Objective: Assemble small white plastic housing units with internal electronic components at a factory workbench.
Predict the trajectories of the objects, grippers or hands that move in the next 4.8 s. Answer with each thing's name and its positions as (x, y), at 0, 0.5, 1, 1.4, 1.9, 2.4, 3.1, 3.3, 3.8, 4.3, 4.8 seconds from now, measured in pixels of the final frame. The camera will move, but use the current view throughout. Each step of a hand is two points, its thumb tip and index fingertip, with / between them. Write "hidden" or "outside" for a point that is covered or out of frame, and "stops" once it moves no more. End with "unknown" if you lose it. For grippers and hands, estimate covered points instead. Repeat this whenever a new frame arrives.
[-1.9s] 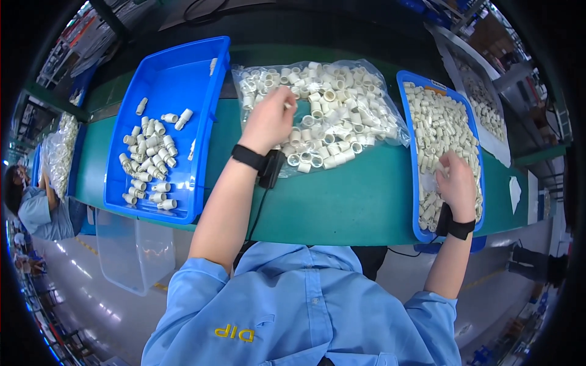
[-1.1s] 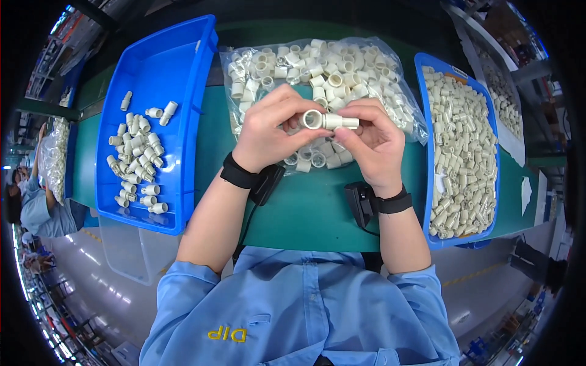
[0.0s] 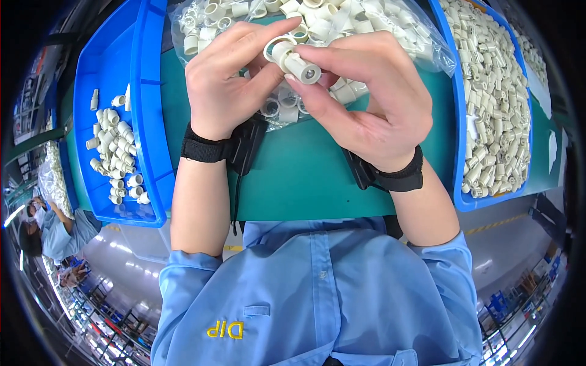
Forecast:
white plastic housing sleeve: (279, 49) (279, 53) (281, 58) (284, 57) (280, 58) (279, 64) (291, 68) (300, 66) hidden hidden hidden
white cylindrical socket insert: (298, 66) (293, 65) (291, 70) (295, 67) (291, 64) (274, 68) (292, 71) (304, 71) hidden hidden hidden
left hand: (280, 59)/(301, 23) (278, 54)/(301, 20) (283, 63)/(305, 30) (284, 62)/(307, 27) (285, 64)/(297, 29) (296, 80)/(296, 42) (294, 74)/(303, 44) (299, 75)/(308, 42) (114, 155)/(94, 142) (259, 52)/(262, 43) (278, 53)/(280, 36)
right hand: (299, 81)/(301, 53) (296, 78)/(300, 51) (295, 82)/(300, 59) (297, 81)/(302, 55) (294, 79)/(303, 51) (324, 58)/(288, 72) (302, 69)/(280, 74) (309, 80)/(279, 77) (508, 133)/(497, 109) (477, 127)/(484, 119) (416, 107)/(431, 82)

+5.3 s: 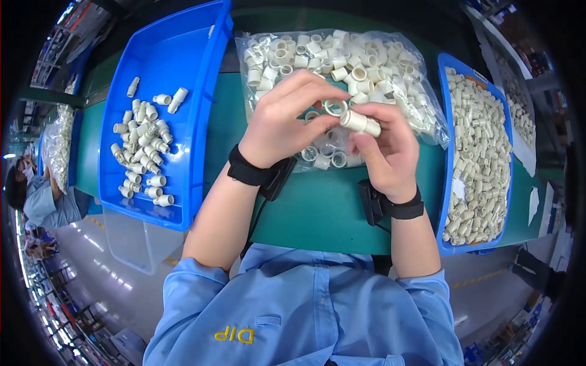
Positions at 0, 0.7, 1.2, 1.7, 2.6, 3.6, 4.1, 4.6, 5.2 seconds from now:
white plastic housing sleeve: (334, 106) (313, 113) (324, 108) (316, 101) (318, 100) (309, 102) (316, 106) (340, 117) (257, 111)
white cylindrical socket insert: (361, 124) (342, 136) (338, 126) (333, 124) (328, 112) (304, 105) (321, 115) (344, 122) (254, 115)
left hand: (331, 115)/(346, 94) (319, 120)/(342, 101) (330, 117)/(351, 103) (329, 118)/(340, 93) (325, 113)/(339, 93) (325, 124)/(326, 108) (331, 122)/(345, 102) (344, 127)/(363, 112) (158, 114)/(146, 101)
right hand: (353, 132)/(355, 106) (347, 146)/(364, 127) (344, 141)/(360, 121) (345, 141)/(365, 125) (337, 140)/(346, 128) (372, 131)/(370, 119) (351, 136)/(350, 129) (357, 129)/(344, 114) (470, 175)/(473, 169)

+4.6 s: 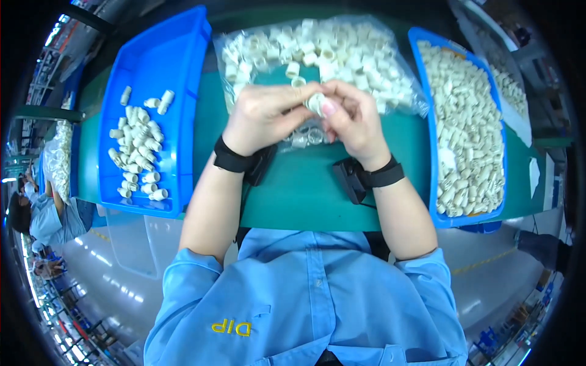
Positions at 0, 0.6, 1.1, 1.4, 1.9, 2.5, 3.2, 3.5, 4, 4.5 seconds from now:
white plastic housing sleeve: (316, 102) (235, 106) (167, 118) (167, 118) (167, 118) (167, 118) hidden hidden hidden hidden
white cylindrical socket insert: (321, 107) (233, 111) (160, 124) (160, 124) (160, 124) (160, 124) hidden hidden hidden hidden
white plastic housing sleeve: hidden hidden hidden (284, 79) (314, 92) (309, 101) (310, 100) (314, 101) (310, 98) (309, 101)
white cylindrical socket insert: hidden hidden hidden (455, 113) (337, 99) (329, 108) (321, 109) (326, 108) (324, 107) (321, 114)
left hand: (310, 105)/(322, 87) (145, 116)/(134, 106) (282, 87)/(299, 78) (275, 90)/(284, 73) (307, 105)/(317, 79) (304, 108)/(318, 83) (301, 102)/(317, 85) (303, 103)/(318, 88) (304, 100)/(310, 81) (300, 106)/(314, 85)
right hand: (318, 102)/(308, 93) (453, 140)/(456, 134) (439, 154)/(442, 146) (444, 130)/(451, 106) (327, 113)/(327, 86) (324, 122)/(335, 99) (317, 120)/(335, 111) (320, 117)/(336, 108) (316, 113)/(335, 103) (316, 121)/(333, 112)

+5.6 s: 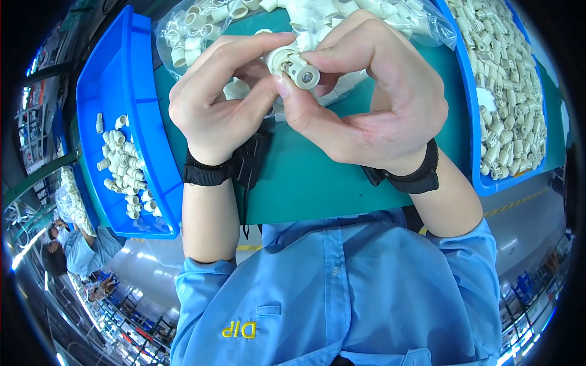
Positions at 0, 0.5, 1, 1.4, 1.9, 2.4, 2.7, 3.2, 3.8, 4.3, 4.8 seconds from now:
white plastic housing sleeve: (285, 61) (277, 71) (282, 66) (281, 67) (286, 64) (283, 60) (259, 54) hidden hidden hidden hidden
white cylindrical socket insert: (299, 71) (279, 91) (279, 77) (279, 78) (287, 72) (306, 51) (276, 45) hidden hidden hidden hidden
white cylindrical socket insert: hidden hidden hidden hidden hidden hidden hidden hidden (514, 81) (295, 15) (297, 55)
left hand: (271, 69)/(278, 35) (273, 68)/(279, 37) (280, 67)/(279, 32) (278, 69)/(281, 36) (283, 68)/(287, 36) (298, 71)/(292, 34) (263, 67)/(250, 32) (127, 145)/(116, 146) (270, 48)/(282, 32) (259, 48)/(262, 24) (269, 57)/(251, 26)
right hand: (288, 80)/(306, 57) (274, 118)/(287, 57) (261, 106)/(279, 63) (270, 106)/(271, 60) (279, 84)/(269, 65) (316, 18)/(291, 87) (294, 25)/(267, 66) (498, 100)/(500, 90) (505, 93)/(507, 78) (300, 24)/outside (300, 70)/(294, 41)

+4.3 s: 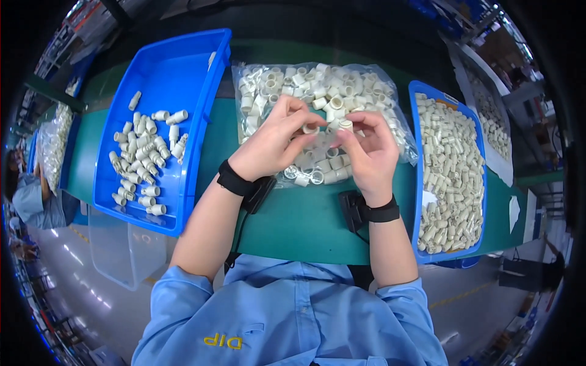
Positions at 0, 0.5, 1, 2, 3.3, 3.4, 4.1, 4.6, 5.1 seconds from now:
white plastic housing sleeve: (310, 128) (315, 134) (313, 135) (311, 131) (315, 136) (314, 136) (313, 146) stops
white cylindrical socket insert: (342, 125) (335, 149) (329, 150) (327, 143) (324, 148) (324, 148) (322, 155) stops
left hand: (310, 132)/(320, 120) (316, 142)/(319, 120) (309, 147)/(331, 126) (304, 138)/(322, 115) (303, 139)/(323, 124) (306, 139)/(321, 124) (300, 142)/(329, 134) (299, 145)/(328, 135) (303, 147)/(328, 137)
right hand: (341, 131)/(345, 114) (332, 157)/(338, 141) (323, 159)/(338, 143) (323, 153)/(332, 139) (321, 155)/(328, 144) (321, 156)/(329, 144) (322, 157)/(329, 145) (318, 163)/(323, 153) (327, 165)/(332, 158)

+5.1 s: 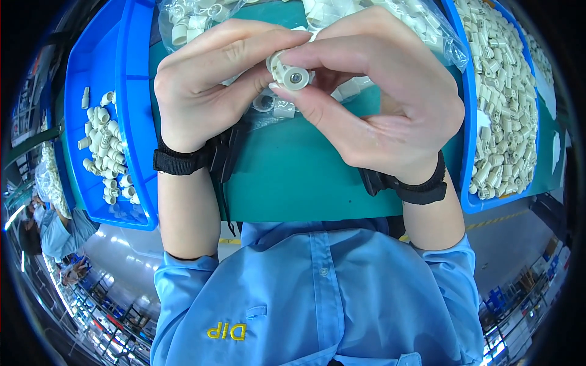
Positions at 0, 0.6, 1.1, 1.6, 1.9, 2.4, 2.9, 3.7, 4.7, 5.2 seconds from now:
white plastic housing sleeve: (279, 64) (278, 56) (278, 59) (291, 64) (293, 68) (289, 72) (283, 76) hidden hidden hidden
white cylindrical socket insert: (291, 75) (294, 80) (290, 87) (300, 79) (301, 76) (294, 66) hidden hidden hidden hidden
white plastic housing sleeve: hidden hidden hidden hidden hidden hidden hidden hidden (217, 31) (269, 42)
white cylindrical socket insert: hidden hidden hidden hidden hidden hidden hidden hidden (296, 27) (323, 47)
left hand: (267, 62)/(300, 35) (277, 71)/(270, 21) (283, 79)/(279, 26) (277, 65)/(287, 34) (282, 67)/(292, 35) (285, 69)/(284, 37) (285, 62)/(294, 31) (98, 129)/(79, 111) (224, 22)/outside (274, 51)/(274, 16)
right hand: (310, 84)/(305, 71) (301, 86)/(292, 57) (297, 109)/(294, 54) (298, 80)/(269, 55) (301, 77)/(271, 64) (292, 54)/(276, 73) (281, 53)/(271, 73) (491, 136)/(501, 136) (296, 41)/(283, 16) (314, 65)/(324, 27)

